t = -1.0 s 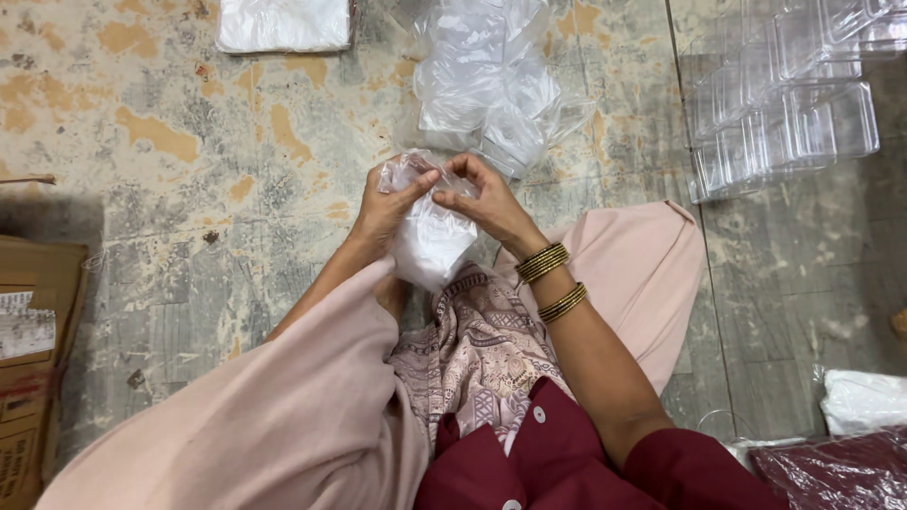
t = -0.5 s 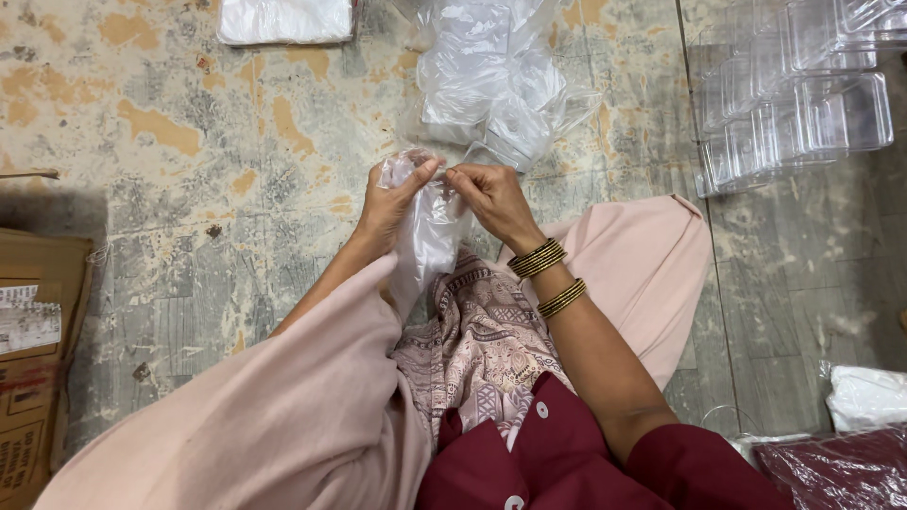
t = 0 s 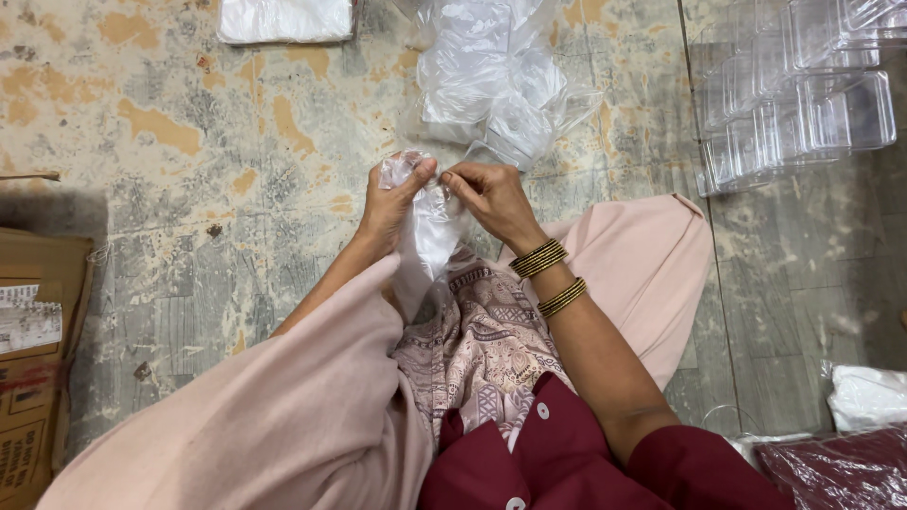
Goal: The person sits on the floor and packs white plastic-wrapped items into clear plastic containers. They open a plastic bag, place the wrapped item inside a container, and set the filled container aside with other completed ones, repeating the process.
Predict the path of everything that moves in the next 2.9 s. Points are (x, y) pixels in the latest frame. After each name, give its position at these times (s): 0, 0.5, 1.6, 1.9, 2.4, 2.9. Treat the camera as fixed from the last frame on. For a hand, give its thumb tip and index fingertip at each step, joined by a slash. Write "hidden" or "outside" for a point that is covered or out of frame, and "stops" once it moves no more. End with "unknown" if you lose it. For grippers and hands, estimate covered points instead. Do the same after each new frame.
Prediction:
right hand: (447, 178)/(445, 176) (446, 177)/(445, 172) (446, 170)/(450, 200) (437, 180)/(442, 184) (449, 169)/(452, 179) (446, 173)/(445, 176)

